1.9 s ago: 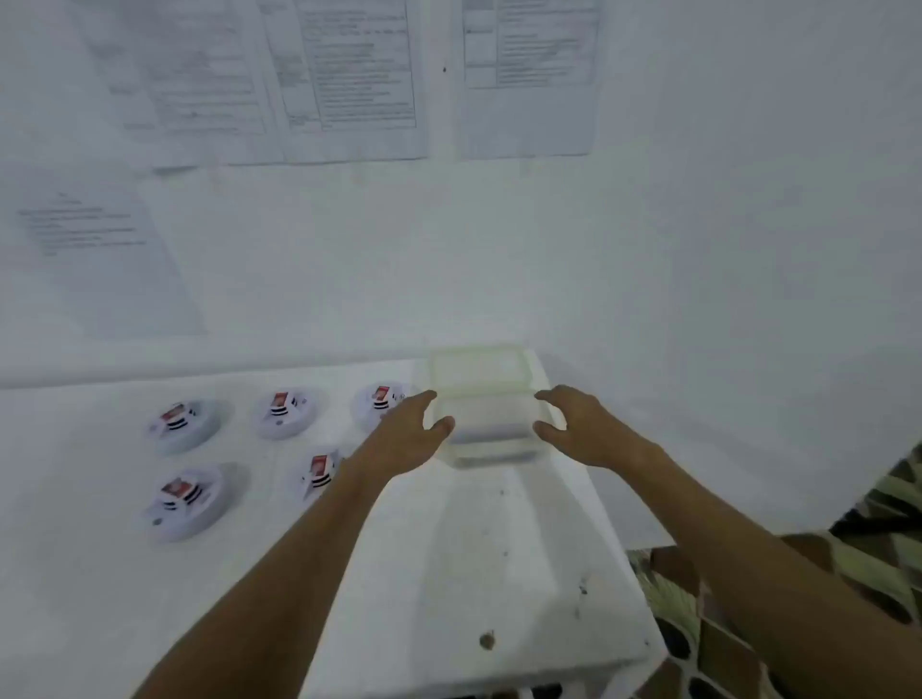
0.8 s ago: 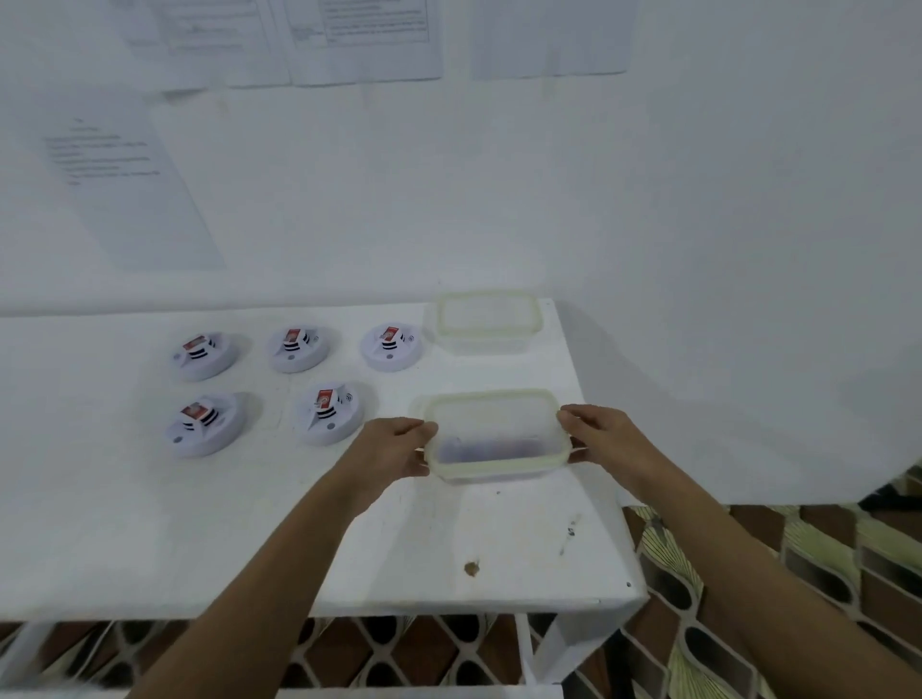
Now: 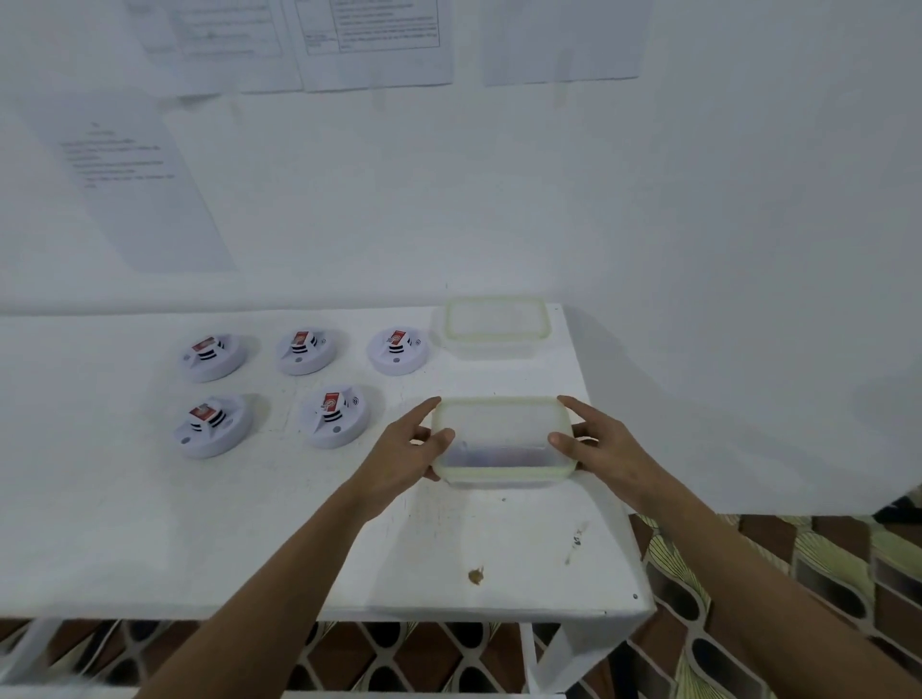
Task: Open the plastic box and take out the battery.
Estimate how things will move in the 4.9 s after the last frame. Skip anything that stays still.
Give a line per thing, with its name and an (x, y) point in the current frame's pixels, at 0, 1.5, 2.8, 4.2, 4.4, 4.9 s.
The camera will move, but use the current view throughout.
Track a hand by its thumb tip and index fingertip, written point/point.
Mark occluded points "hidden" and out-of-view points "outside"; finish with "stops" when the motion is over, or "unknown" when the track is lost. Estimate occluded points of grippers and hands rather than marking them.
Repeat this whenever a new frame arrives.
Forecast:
clear plastic box with batteries: (501, 451) (497, 479) stops
clear lid with green rim: (501, 437) (496, 467) (499, 461) (493, 362) (474, 320) (475, 314)
left hand: (451, 428)/(444, 394) (481, 454)/(430, 409) (487, 456)/(477, 404) (436, 352)/(414, 314) (420, 322)/(398, 294) (422, 305)/(403, 281)
right hand: (549, 435)/(554, 396) (521, 451)/(531, 406) (519, 450)/(536, 401) (532, 354)/(545, 309) (526, 355)/(550, 304) (521, 320)/(542, 279)

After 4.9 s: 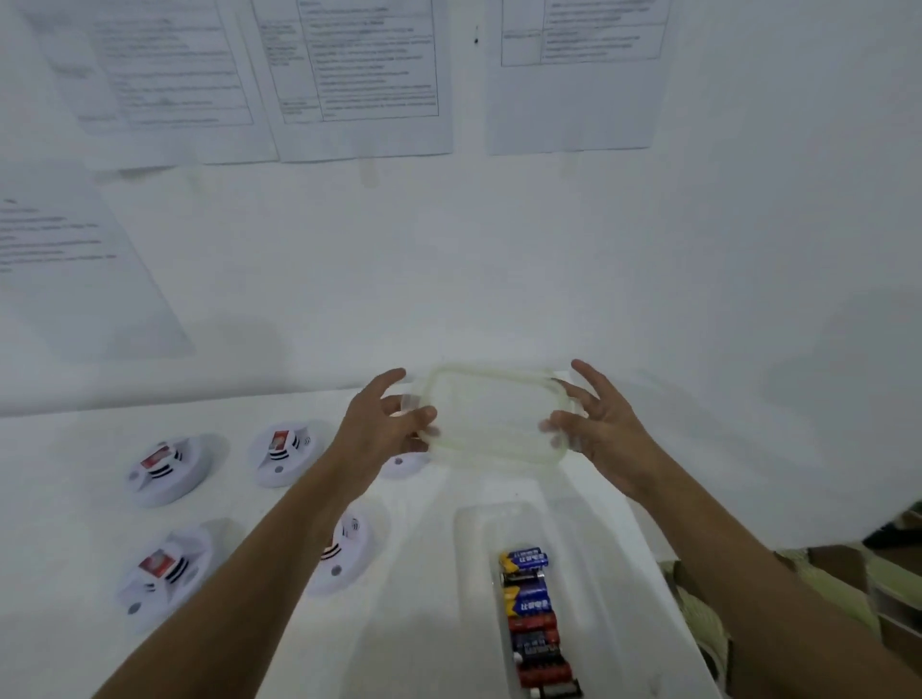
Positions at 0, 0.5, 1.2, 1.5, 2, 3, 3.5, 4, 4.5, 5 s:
clear lid with green rim: (497, 414) (523, 376) (556, 434) (548, 369) (524, 368) (558, 393) stops
empty clear plastic box: (510, 416) (510, 416) (514, 477) (516, 483) (516, 483) (511, 478) (508, 468) (509, 470) (511, 469) (520, 457)
left hand: (435, 410)/(406, 374) (460, 385)/(423, 367) (459, 448)/(418, 412) (457, 387)/(421, 348) (466, 404)/(439, 364) (476, 469)/(436, 438) (469, 454)/(428, 421) (473, 454)/(445, 418) (473, 455)/(434, 419) (487, 448)/(428, 393)
right hand: (551, 419)/(567, 366) (554, 378)/(571, 344) (567, 434)/(576, 394) (564, 384)/(575, 346) (547, 399)/(551, 359) (567, 461)/(577, 412) (552, 451)/(561, 405) (553, 457)/(557, 408) (551, 455)/(568, 400) (557, 451)/(556, 388)

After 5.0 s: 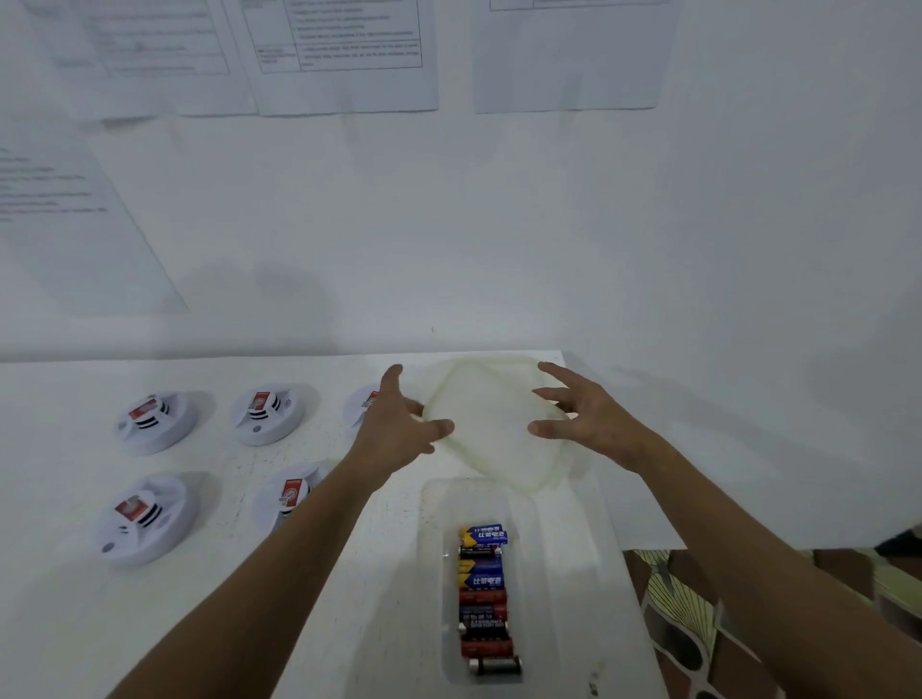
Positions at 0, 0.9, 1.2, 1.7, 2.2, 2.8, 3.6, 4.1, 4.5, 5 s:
empty clear plastic box: (497, 434) (492, 442) (493, 444) (495, 445) (497, 445) (497, 444) (503, 453) (495, 452) (488, 448) (488, 448)
clear lid with green rim: (497, 424) (492, 432) (493, 434) (495, 434) (497, 435) (497, 433) (503, 443) (495, 439) (492, 359) (492, 379)
left hand: (454, 422)/(402, 363) (471, 420)/(431, 387) (472, 422)/(431, 390) (475, 424)/(440, 390) (477, 422)/(443, 390) (485, 452)/(428, 397) (463, 423)/(424, 379) (449, 433)/(400, 379) (447, 352)/(400, 304) (456, 377)/(421, 338)
right hand: (528, 430)/(536, 367) (513, 430)/(539, 375) (511, 429)/(533, 376) (512, 432)/(529, 376) (512, 434)/(533, 375) (519, 429)/(560, 372) (540, 429)/(570, 392) (544, 437)/(578, 372) (540, 361)/(582, 297) (530, 388)/(555, 338)

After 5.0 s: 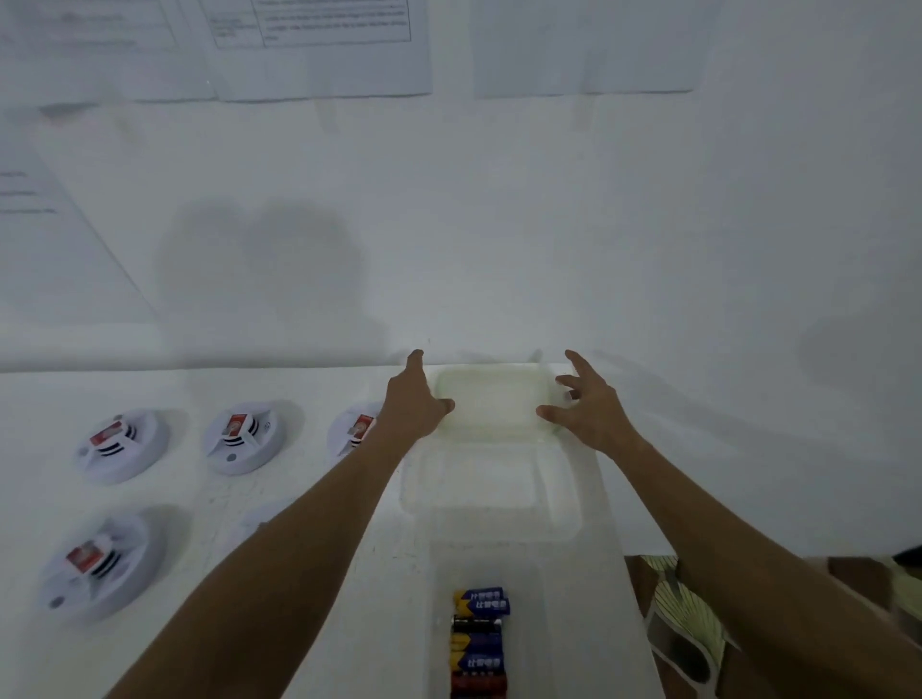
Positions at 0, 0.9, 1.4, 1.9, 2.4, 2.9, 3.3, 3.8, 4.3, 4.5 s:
clear plastic box with batteries: (486, 627) (486, 627) (485, 638) (488, 610) (489, 596) (496, 582) (498, 574) (503, 570) (505, 577) (503, 579)
left hand: (455, 399)/(415, 353) (496, 688)/(413, 560) outside/(399, 633) (424, 635)/(381, 544) outside/(386, 552) outside/(400, 509) outside/(419, 500) (448, 664)/(413, 498) (451, 676)/(414, 508) (448, 676)/(409, 512)
right hand: (537, 412)/(566, 353) (525, 605)/(521, 495) (514, 659)/(523, 539) outside/(577, 598) outside/(576, 557) outside/(580, 526) (558, 684)/(577, 511) (558, 679)/(577, 513) (561, 676)/(585, 518) (559, 678)/(588, 522)

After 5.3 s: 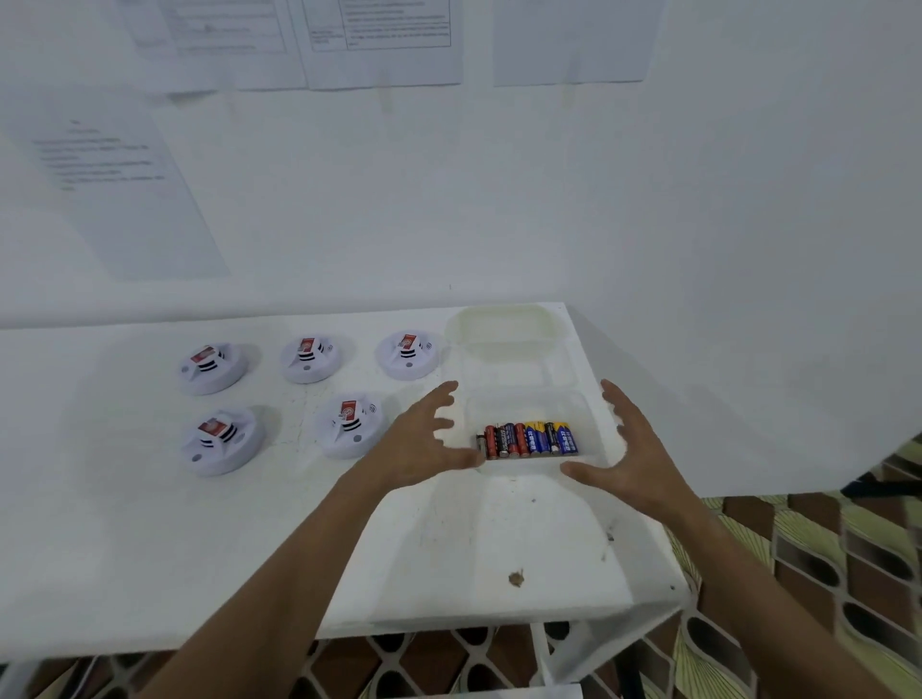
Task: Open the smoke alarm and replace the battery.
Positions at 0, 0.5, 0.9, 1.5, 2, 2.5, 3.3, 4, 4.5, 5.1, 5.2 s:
round white smoke alarm: (350, 424) (350, 424) (351, 421) (358, 425) (351, 397) (359, 387) (362, 378) (359, 385) (358, 374) (357, 382) (356, 385)
left hand: (486, 458)/(456, 383) (356, 417)/(336, 360) (329, 457)/(306, 399) (334, 460)/(340, 418) (325, 422)/(334, 363) (331, 391)/(346, 348) (331, 414)/(344, 356) (317, 406)/(324, 357) (325, 411)/(319, 339) (318, 406)/(322, 350) (319, 407)/(321, 355)
right hand: (561, 467)/(599, 383) (391, 435)/(404, 359) (362, 457)/(377, 417) (352, 464)/(367, 397) (337, 435)/(358, 350) (339, 419)/(366, 342) (357, 420)/(363, 342) (348, 428)/(354, 352) stops

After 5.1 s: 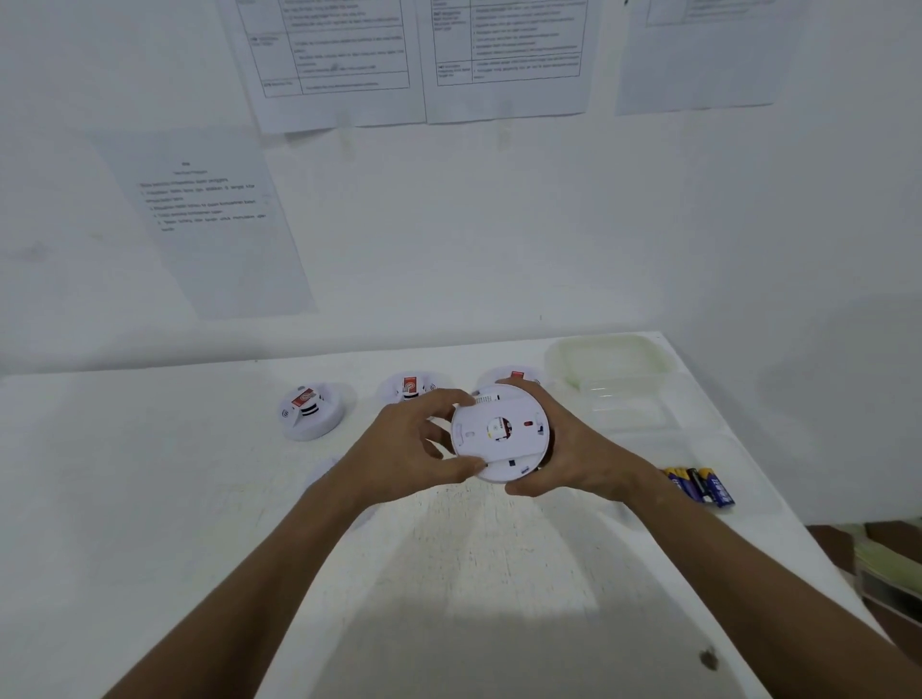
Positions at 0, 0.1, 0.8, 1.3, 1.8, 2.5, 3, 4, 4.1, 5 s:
round white smoke alarm: (501, 432) (500, 435) (498, 436) (500, 445) (503, 447) (503, 445) (498, 456) (493, 460) (493, 459) (522, 455)
white alarm mounting plate: (498, 429) (497, 432) (495, 433) (497, 442) (501, 444) (502, 442) (495, 452) (490, 456) (491, 454) (439, 454)
left hand: (482, 465)/(476, 400) (482, 465)/(475, 406) (482, 470)/(468, 414) (483, 477)/(472, 421) (494, 478)/(470, 424) (498, 481)/(478, 416) (493, 492)/(468, 441) (486, 500)/(468, 448) (486, 497)/(470, 441) (448, 489)/(413, 485)
right hand: (504, 485)/(491, 391) (505, 488)/(492, 396) (502, 492)/(488, 401) (500, 497)/(488, 405) (507, 499)/(492, 409) (507, 498)/(495, 406) (500, 510)/(490, 418) (497, 511)/(484, 420) (495, 510)/(483, 420) (526, 515)/(516, 421)

